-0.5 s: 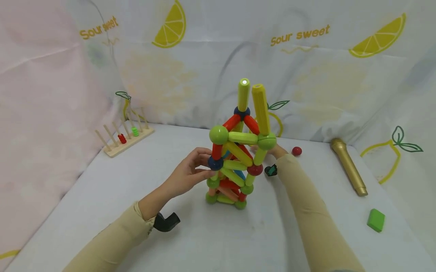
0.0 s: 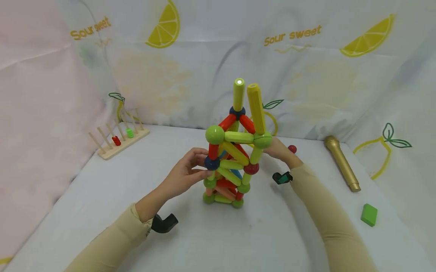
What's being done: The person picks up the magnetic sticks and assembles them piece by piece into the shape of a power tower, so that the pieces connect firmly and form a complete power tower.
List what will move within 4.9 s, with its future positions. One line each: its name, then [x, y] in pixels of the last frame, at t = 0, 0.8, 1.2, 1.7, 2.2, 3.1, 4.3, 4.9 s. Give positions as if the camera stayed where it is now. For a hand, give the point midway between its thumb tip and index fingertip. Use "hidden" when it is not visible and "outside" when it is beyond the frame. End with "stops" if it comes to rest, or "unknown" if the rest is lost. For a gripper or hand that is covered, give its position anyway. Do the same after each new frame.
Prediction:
long yellow magnetic stick: hidden [252, 157] [194, 129] [208, 99] [223, 105] [231, 104] stops
red magnetic ball: [292, 150] [292, 150] [292, 150] [292, 150] [292, 150] hidden [249, 71] [246, 67]
left hand: [206, 164] [203, 152] [185, 115] [206, 80] [225, 89] [225, 107] [222, 107] [226, 105]
right hand: [254, 146] [262, 169] [253, 164] [251, 161] [249, 164] unknown

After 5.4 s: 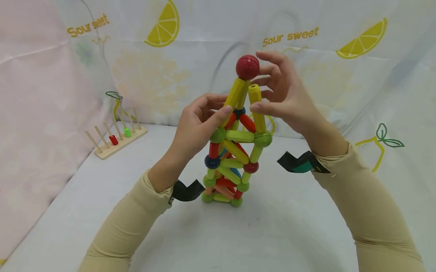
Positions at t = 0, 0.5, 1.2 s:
left hand: [226, 104] [227, 107] [222, 147]
right hand: [250, 78] [252, 103] [244, 148]

